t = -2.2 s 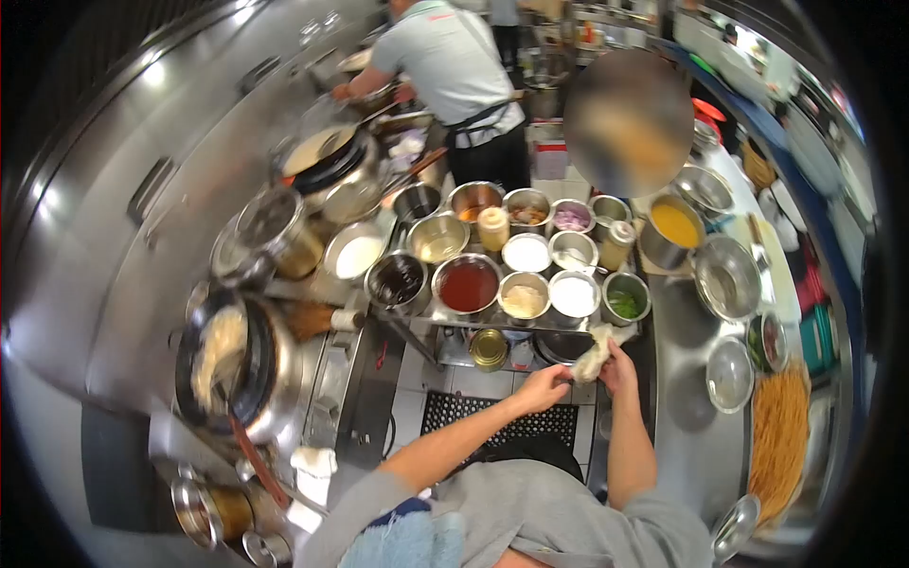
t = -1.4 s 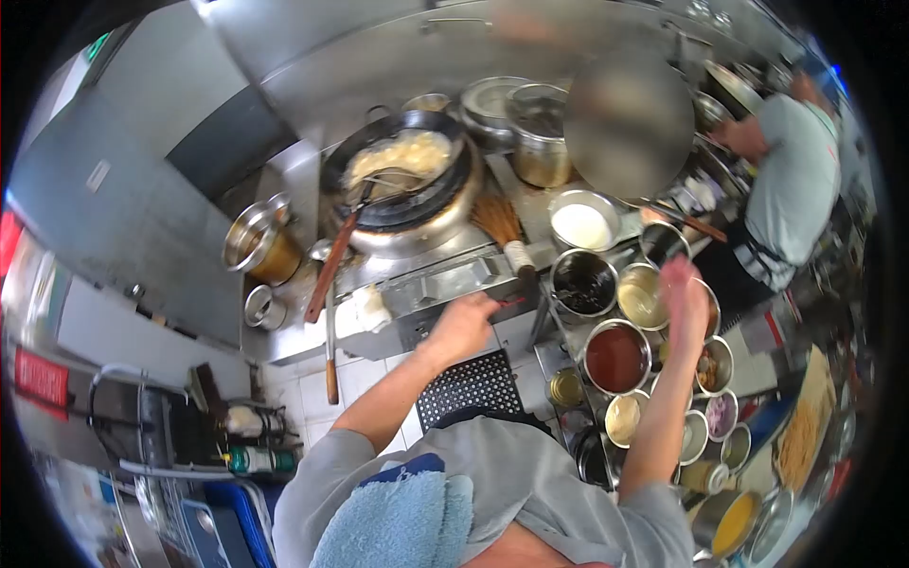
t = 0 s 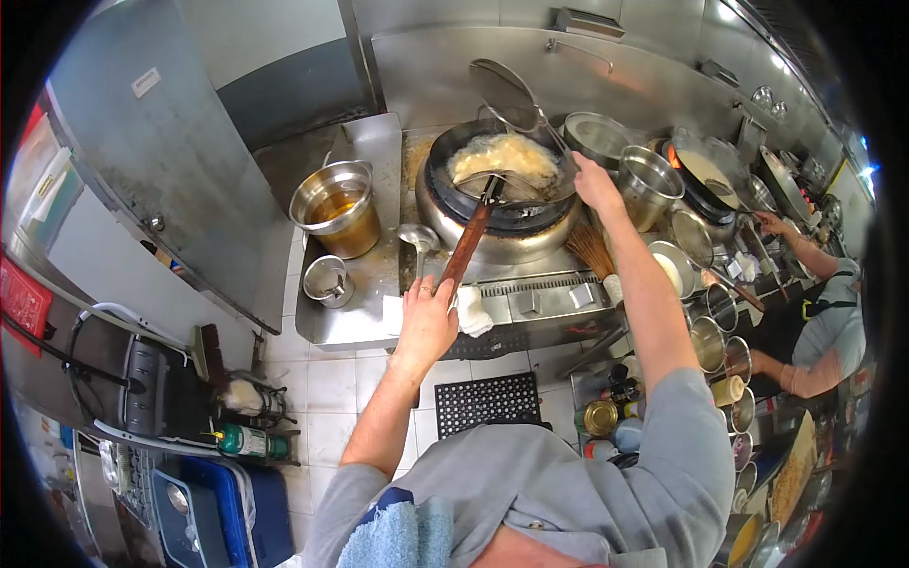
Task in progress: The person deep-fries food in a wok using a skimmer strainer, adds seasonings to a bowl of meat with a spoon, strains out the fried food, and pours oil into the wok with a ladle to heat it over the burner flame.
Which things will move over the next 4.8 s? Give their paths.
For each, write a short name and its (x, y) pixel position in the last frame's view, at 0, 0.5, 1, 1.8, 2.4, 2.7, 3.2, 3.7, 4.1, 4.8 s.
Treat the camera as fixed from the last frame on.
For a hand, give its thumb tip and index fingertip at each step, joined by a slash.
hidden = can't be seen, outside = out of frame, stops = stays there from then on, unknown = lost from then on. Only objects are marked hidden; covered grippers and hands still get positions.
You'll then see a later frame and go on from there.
metal-handled mesh strainer: (504, 95) (498, 113) (526, 123) (536, 108) (542, 116) (556, 116) (581, 132) (611, 158) (589, 128) (529, 144)
left hand: (451, 310)/(447, 280) (459, 308)/(454, 279) (459, 317)/(453, 285) (458, 309)/(453, 277) (457, 289)/(459, 265) (458, 288)/(459, 262) (453, 286)/(454, 261) (449, 286)/(452, 260) (451, 291)/(455, 262) (452, 278)/(454, 255)
right hand: (580, 176)/(575, 152) (609, 171)/(592, 150) (601, 176)/(587, 158) (611, 168)/(604, 152) (628, 184)/(619, 169) (625, 179)/(619, 166) (671, 220)/(665, 198) (695, 286)/(692, 259) (663, 238)/(661, 221) (614, 189)/(605, 179)

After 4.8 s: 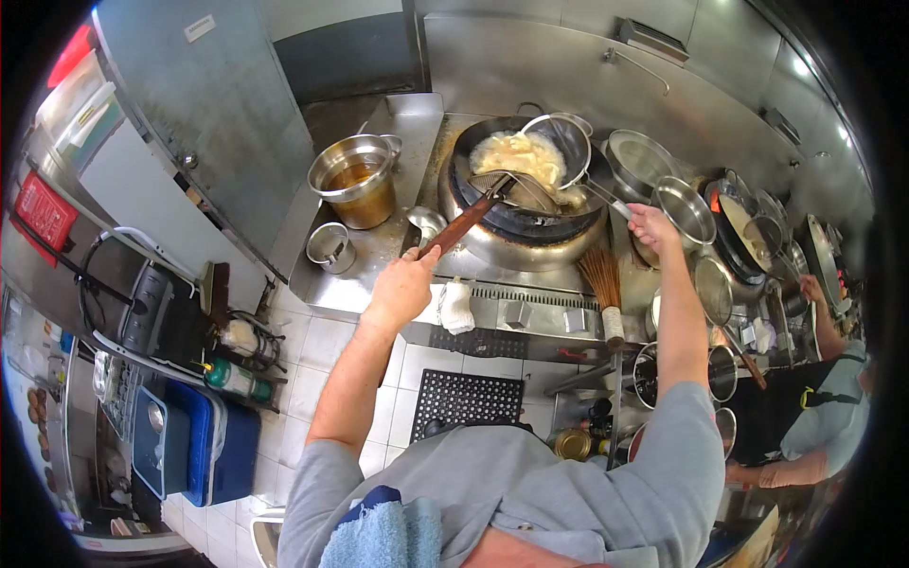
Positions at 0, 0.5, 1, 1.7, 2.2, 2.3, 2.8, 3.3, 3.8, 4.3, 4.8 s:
metal-handled mesh strainer: (555, 151) (550, 128) (540, 110) (527, 144) (552, 121) (573, 114) (564, 128) (558, 144) (550, 152) (565, 149) (555, 166)
left hand: (425, 273)/(433, 250) (427, 268)/(439, 244) (413, 268)/(424, 243) (410, 271)/(424, 245) (418, 272)/(428, 249) (417, 273)/(426, 249) (415, 274)/(429, 247) (418, 279)/(432, 251) (427, 276)/(438, 250) (425, 275)/(439, 243) (389, 220)/(399, 204)
right hand: (633, 217)/(627, 205) (679, 227)/(666, 196) (622, 207)/(611, 176) (609, 185)/(599, 173) (614, 198)/(611, 179) (630, 201)/(626, 181) (638, 222)/(631, 198) (622, 211)/(617, 200) (644, 214)/(634, 195) (682, 249)/(673, 221) (654, 256)/(645, 228)

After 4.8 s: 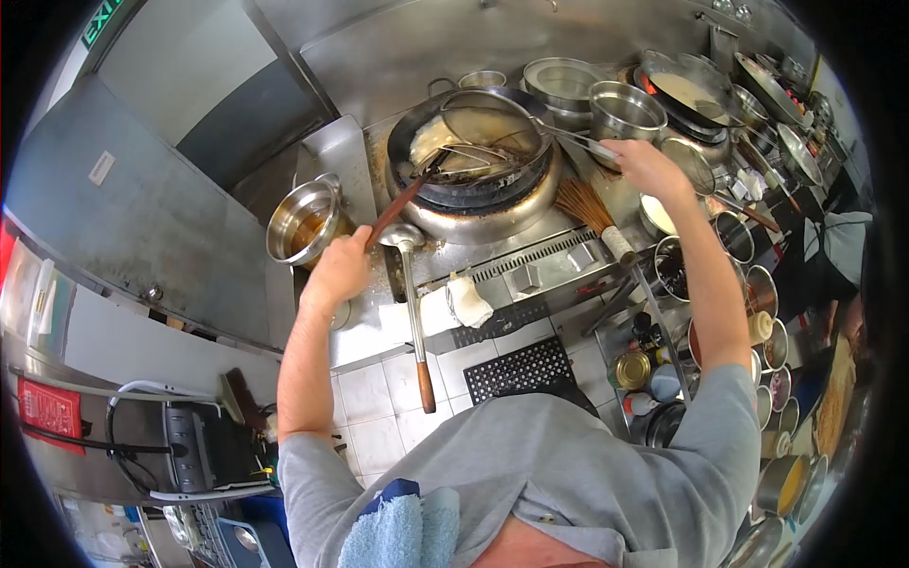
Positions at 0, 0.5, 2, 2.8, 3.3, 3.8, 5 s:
wooden-handled skimmer strainer: (452, 163) (436, 143) (448, 133) (471, 158) hidden hidden (436, 146)
metal-handled mesh strainer: (490, 125) (519, 115) (598, 77) (629, 100) stops
large steel colander bowl: hidden (754, 554) (754, 554) (754, 554) (753, 560) (758, 564) (550, 140)
left hand: (364, 255)/(366, 235) (396, 242)/(394, 235) (454, 268)/(454, 255) (478, 256)/(480, 253) (551, 356)/(555, 341) (558, 360)/(559, 346) (434, 280)/(434, 270)
right hand: (627, 162)/(606, 141) (574, 219)/(575, 193) (640, 165)/(645, 150) (737, 398)/(737, 389) outside outside (583, 164)/(584, 177)

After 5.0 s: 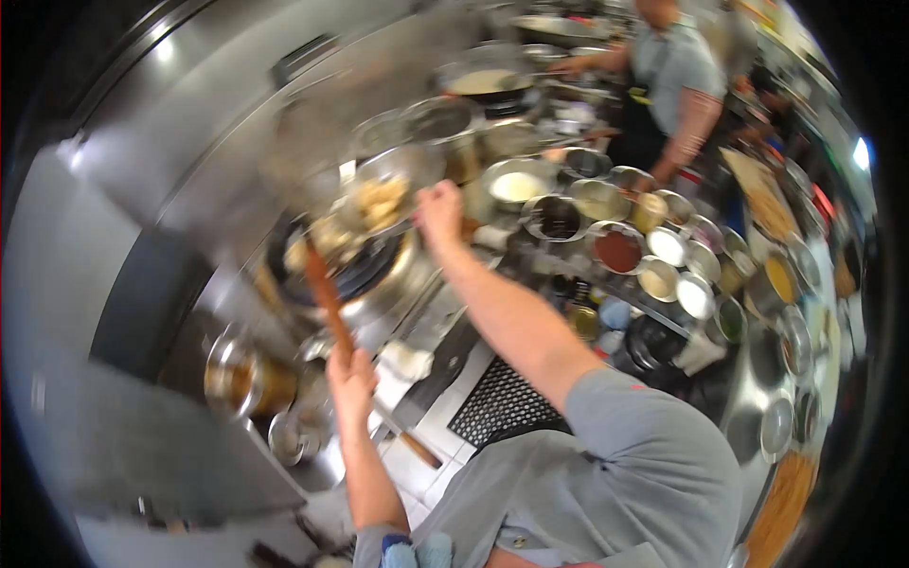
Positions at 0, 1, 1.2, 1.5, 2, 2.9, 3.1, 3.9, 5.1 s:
wooden-handled skimmer strainer: (305, 244) (393, 242) (367, 242) (395, 223) (372, 215) (310, 245) (330, 237) (362, 193) (353, 207)
large steel colander bowl: (389, 190) (801, 340) stops
left hand: (363, 350)/(358, 343) (391, 331)/(390, 325) (360, 326)/(358, 319) (373, 327)/(374, 322) (362, 333)/(362, 338) (328, 287)/(324, 289) (338, 279)/(340, 281) (341, 307)/(339, 310) (341, 320)/(338, 320)
right hand: (422, 192)/(429, 202) (809, 370)/(806, 377) (803, 366)/(799, 367) (665, 386)/(664, 386) (649, 435)/(651, 441) (651, 425)/(648, 427) (650, 434)/(647, 436) (641, 418)/(640, 417) (629, 426)/(627, 429)

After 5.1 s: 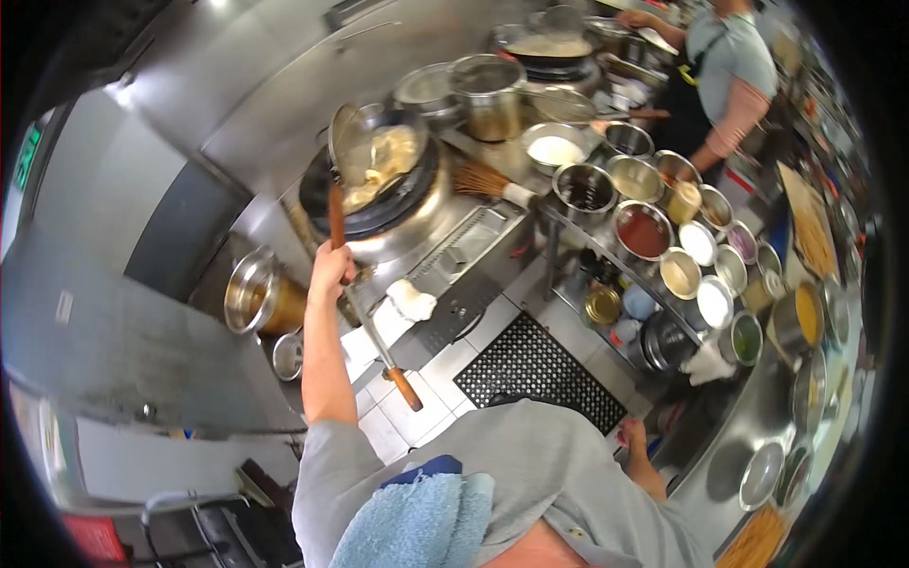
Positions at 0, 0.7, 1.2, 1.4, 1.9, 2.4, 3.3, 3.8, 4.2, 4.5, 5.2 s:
wooden-handled skimmer strainer: (348, 142) (344, 144) (352, 174) (369, 173) hidden hidden hidden (354, 181) stops
steel bowl of meat: (797, 481) (797, 481) (797, 481) (797, 481) (797, 481) (791, 513) (734, 524) (755, 431) (709, 336) (653, 265) (687, 242)
steel bowl of green vegetables: (793, 477) (793, 477) (793, 477) (793, 477) (793, 477) (781, 506) (692, 536) (720, 528) (720, 528) (720, 528) hidden
left hand: (349, 249)/(347, 249) (348, 228)/(341, 225) (342, 264)/(332, 254) (378, 272)/(362, 269) (561, 324)/(562, 296) (703, 424)/(712, 411) (737, 493)/(733, 493) (732, 413)/(735, 415) (675, 328)/(674, 329) (608, 275)/(611, 275) (646, 256)/(649, 251)
right hand: (621, 422)/(618, 424) (621, 438)/(620, 439) (666, 432)/(665, 431) (731, 465)/(727, 464) (765, 500)/(764, 497) (765, 533)/(763, 528) (682, 556)/(677, 557) (671, 522)/(665, 519) (709, 381)/(713, 375) (799, 300)/(796, 294) (754, 268)/(752, 265)

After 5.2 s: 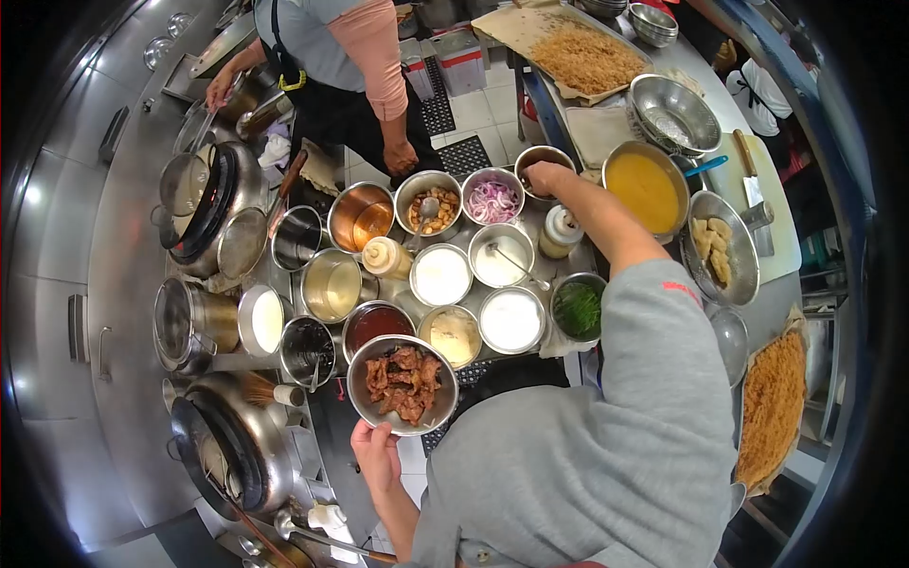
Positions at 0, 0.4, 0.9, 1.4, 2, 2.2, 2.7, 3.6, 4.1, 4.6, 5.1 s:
steel bowl of meat: (402, 383) (420, 363) (475, 318) (461, 314) (404, 364) (390, 377) (377, 393) (385, 377) (397, 366) (406, 355) (427, 310)
metal spoon: (429, 209) (429, 209) (429, 209) (429, 209) (429, 209) (419, 211) (421, 212) (426, 214) (424, 224) (423, 223) (430, 238)
scallion pieces: hidden hidden hidden (465, 302) (399, 349) (384, 361) (373, 379) (378, 367) (388, 355) (398, 343) (418, 300)
left hand: (385, 424)/(383, 416) (396, 401)/(397, 397) (446, 348)/(452, 344) (437, 343)/(444, 336) (390, 395)/(392, 386) (379, 408)/(381, 399) (373, 423)/(374, 420) (378, 414)/(378, 409) (386, 403)/(389, 397) (391, 394)/(393, 388) (412, 341)/(416, 335)
right hand: (535, 187)/(530, 181) (539, 178)/(542, 176) (546, 148)/(544, 151) (472, 295)/(458, 288) (479, 163)/(473, 154) (418, 214)/(429, 201) (437, 198)/(442, 196) (438, 216)/(439, 212) (435, 216)/(435, 211) (442, 217)/(443, 214) (463, 234)/(455, 225)

